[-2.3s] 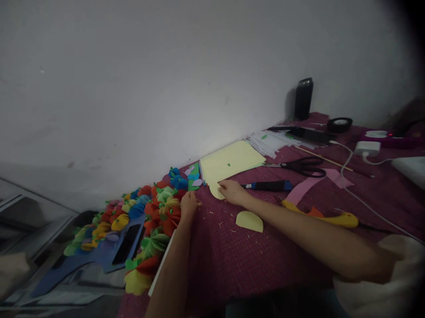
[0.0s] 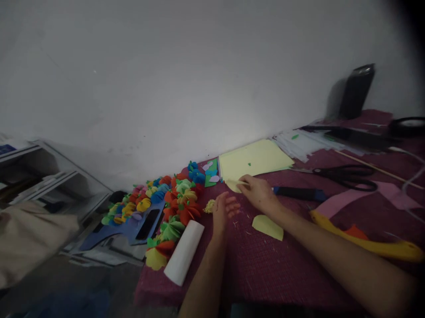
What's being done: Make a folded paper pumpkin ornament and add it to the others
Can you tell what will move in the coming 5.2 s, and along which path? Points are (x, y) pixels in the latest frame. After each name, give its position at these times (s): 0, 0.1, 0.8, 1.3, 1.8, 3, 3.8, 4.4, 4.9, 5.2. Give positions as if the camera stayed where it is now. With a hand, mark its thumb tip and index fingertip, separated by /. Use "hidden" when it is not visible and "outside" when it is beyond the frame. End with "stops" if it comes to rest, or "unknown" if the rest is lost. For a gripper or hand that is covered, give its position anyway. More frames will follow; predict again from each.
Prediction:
rounded folded yellow paper piece: (233, 185) (232, 188) (236, 188) (228, 200) (221, 195) (235, 194) hidden hidden hidden hidden
small fan-shaped yellow paper piece: hidden hidden (223, 195) hidden hidden (212, 203) (224, 200) stops
left hand: (224, 195)/(229, 193) (225, 194)/(228, 191) (225, 198)/(224, 196) (228, 199)/(225, 196) (217, 195)/(223, 196) (224, 203)/(222, 202) (231, 207)/(235, 201) (234, 243)/(222, 225) (263, 234)/(267, 219) (260, 233)/(266, 220)
right hand: (241, 185)/(238, 183) (238, 189)/(235, 188) (237, 183)/(234, 185) (230, 198)/(224, 198) (227, 205)/(221, 204) (234, 186)/(235, 183) (255, 218)/(249, 210) (285, 254)/(270, 237) (282, 240)/(270, 224) (283, 237)/(273, 228)

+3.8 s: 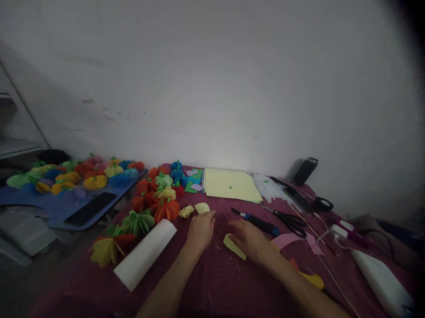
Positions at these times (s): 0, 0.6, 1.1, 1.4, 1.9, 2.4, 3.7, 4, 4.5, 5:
stack of rounded yellow paper pieces: (234, 246) (234, 243) (235, 244) (235, 244) (236, 241) (233, 240) (244, 257) (208, 221) (222, 206) (233, 220)
left hand: (213, 218)/(217, 213) (204, 252)/(196, 232) (232, 249)/(239, 237) (230, 247)/(238, 237) (230, 241)/(230, 245) (225, 241)/(230, 238) (214, 260)/(210, 237) (219, 293)/(223, 278) (217, 247)/(203, 225) (209, 252)/(197, 228)
right hand: (232, 234)/(227, 225) (248, 270)/(239, 252) (245, 258)/(239, 242) (245, 255)/(239, 246) (238, 256)/(238, 248) (241, 249)/(237, 252) (255, 257)/(257, 263) (214, 223)/(215, 222) (226, 207)/(226, 211) (239, 223)/(240, 228)

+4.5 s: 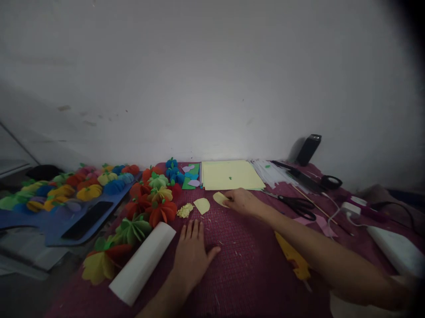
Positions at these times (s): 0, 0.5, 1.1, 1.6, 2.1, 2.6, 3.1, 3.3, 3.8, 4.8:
stack of rounded yellow paper pieces: (222, 200) (238, 214) (218, 226) (215, 243) (224, 243) (213, 246) (211, 244) (211, 242) (212, 243) (228, 239)
left hand: (220, 245)/(204, 223) (213, 251)/(198, 227) (190, 233)/(192, 221) (203, 227)/(200, 219) (216, 237)/(213, 226) (201, 240)/(203, 231) (203, 252)/(208, 239) (203, 253)/(207, 239) (199, 249)/(200, 224) (267, 299)/(278, 281)
right hand: (225, 201)/(227, 204) (241, 216)/(243, 221) (225, 233)/(221, 236) (224, 241)/(219, 241) (222, 235)/(221, 244) (224, 217)/(218, 221) (215, 251)/(211, 244) (215, 251)/(211, 244) (220, 235)/(215, 241) (274, 233)/(267, 232)

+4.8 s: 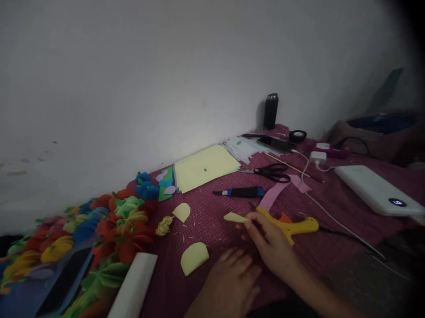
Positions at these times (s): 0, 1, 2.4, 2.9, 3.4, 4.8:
rounded folded yellow paper piece: (236, 218) (237, 227) (237, 227) (241, 222) (244, 221) (230, 246)
left hand: (260, 292)/(266, 267) (268, 317)/(254, 254) (218, 247)/(224, 250) (203, 237)/(207, 225) (238, 233)/(242, 233) (224, 262)/(232, 254)
right hand: (249, 221)/(244, 221) (249, 231)/(243, 232) (248, 231)/(243, 234) (252, 228)/(247, 230) (255, 226)/(248, 224) (248, 252)/(232, 248)

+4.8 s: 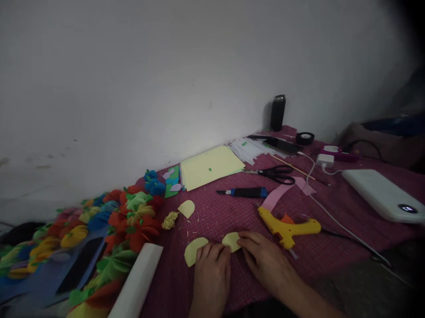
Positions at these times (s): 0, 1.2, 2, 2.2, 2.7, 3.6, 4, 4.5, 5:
yellow hot glue gun: (286, 230) (283, 229) (290, 213) (264, 221) (253, 231) (252, 234) stops
left hand: (224, 256)/(233, 249) (269, 284)/(250, 254) (265, 276)/(250, 256) (269, 280)/(251, 256) stops
right hand: (247, 248)/(232, 243) (305, 235)/(278, 219) (288, 234)/(287, 232) (263, 237)/(267, 242) (253, 248)/(261, 251) (254, 250)/(262, 253) stops

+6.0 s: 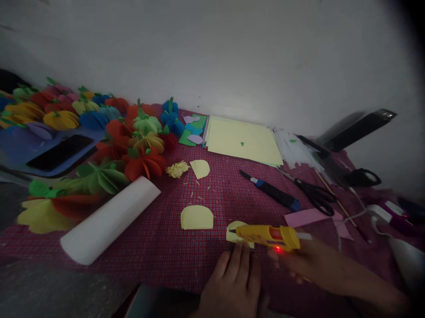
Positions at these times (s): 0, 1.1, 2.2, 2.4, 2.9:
yellow hot glue gun: (270, 237) (276, 230) (293, 241) (296, 245) (301, 255)
right hand: (269, 255)/(272, 259) (275, 249)/(278, 255) (291, 261)/(298, 269) (295, 265)/(302, 275) (301, 274)/(304, 283)

